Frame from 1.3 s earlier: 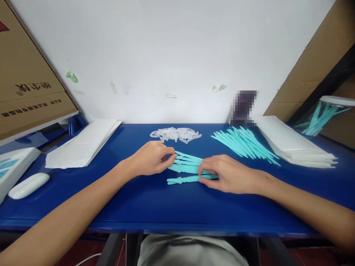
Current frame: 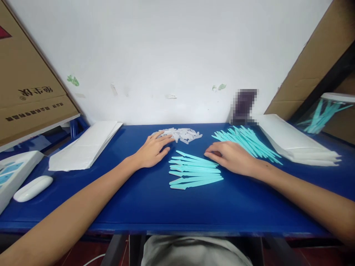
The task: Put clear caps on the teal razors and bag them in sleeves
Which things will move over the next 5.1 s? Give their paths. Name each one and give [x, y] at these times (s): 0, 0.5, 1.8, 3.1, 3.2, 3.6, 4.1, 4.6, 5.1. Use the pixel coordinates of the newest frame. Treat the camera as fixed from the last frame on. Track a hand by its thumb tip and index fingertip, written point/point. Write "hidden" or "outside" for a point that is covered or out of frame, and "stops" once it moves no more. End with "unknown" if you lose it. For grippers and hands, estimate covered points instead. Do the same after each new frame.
teal razor: [192, 160] [192, 160] [192, 160] [192, 160] [192, 160] [192, 160] [193, 159] [196, 158] [196, 146]
clear cap: hidden hidden hidden hidden hidden hidden [161, 141] [169, 153] [170, 149]
left hand: [169, 148]/[176, 141] [171, 150]/[180, 143] [172, 150]/[175, 150] [176, 150]/[179, 148] [174, 150]/[178, 149] [162, 144]/[166, 142] [158, 143]/[164, 142] [169, 153]/[169, 153] [172, 150]/[165, 150]
right hand: [206, 155]/[204, 156] [203, 159]/[201, 157] [208, 152]/[212, 156] [205, 151]/[203, 152] [206, 151]/[202, 151] [206, 155]/[204, 154] [205, 160]/[206, 164] [210, 162]/[214, 164] [210, 152]/[213, 155]

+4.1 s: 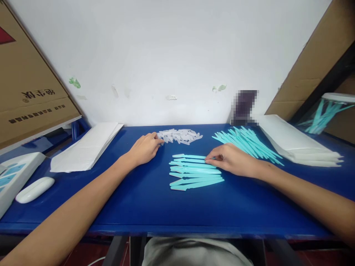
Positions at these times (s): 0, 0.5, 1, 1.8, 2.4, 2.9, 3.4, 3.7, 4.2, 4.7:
teal razor: [194, 160] [197, 159] [196, 147] [193, 155] stops
teal razor: [192, 164] [192, 164] [192, 164] [192, 164] [192, 164] [193, 164] [194, 156] [194, 154] [194, 155] [194, 157]
clear cap: [161, 142] [170, 154] [171, 150] [176, 153] stops
clear cap: hidden hidden hidden hidden hidden [166, 147] [168, 158] [174, 159] stops
left hand: [159, 145]/[164, 143] [170, 154]/[170, 154] [173, 152]/[166, 152] [181, 156]/[179, 153] [163, 144]/[166, 137] [163, 147]/[168, 149] [163, 160]/[165, 162] [172, 159]/[174, 162] stops
right hand: [206, 161]/[206, 165] [211, 163]/[215, 165] [211, 153]/[213, 156] [206, 156]/[209, 161] [207, 158]/[208, 157] [208, 163]/[207, 167] [210, 159]/[212, 162] [210, 154]/[209, 157] stops

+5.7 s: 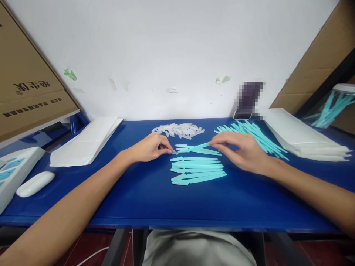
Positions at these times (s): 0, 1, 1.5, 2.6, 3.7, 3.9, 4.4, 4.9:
teal razor: [199, 146] [193, 151] [193, 153] [194, 152] [194, 152] [194, 152] hidden hidden
clear cap: hidden hidden hidden [168, 147] [172, 152] [172, 152] [178, 151] [179, 152]
left hand: [173, 152]/[175, 154] [174, 152]/[175, 154] [175, 146]/[178, 144] [166, 145]/[169, 145] [169, 153]/[167, 155] [170, 153]/[168, 155] [178, 151]/[176, 152] [179, 152]/[181, 142]
right hand: [217, 145]/[209, 148] [210, 152]/[204, 152] [210, 152]/[203, 149] [213, 156]/[220, 164] [213, 149]/[210, 151] [213, 150]/[208, 150] [211, 148]/[205, 142] [209, 159]/[207, 161]

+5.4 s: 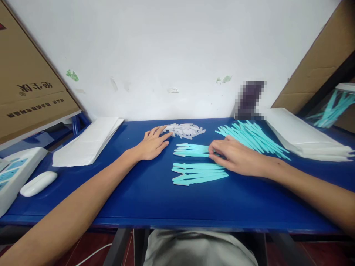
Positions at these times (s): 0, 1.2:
clear cap: [171, 134] [172, 158]
left hand: [168, 142]/[173, 133] [171, 159]/[170, 162]
right hand: [211, 156]/[215, 159] [214, 152]/[205, 152]

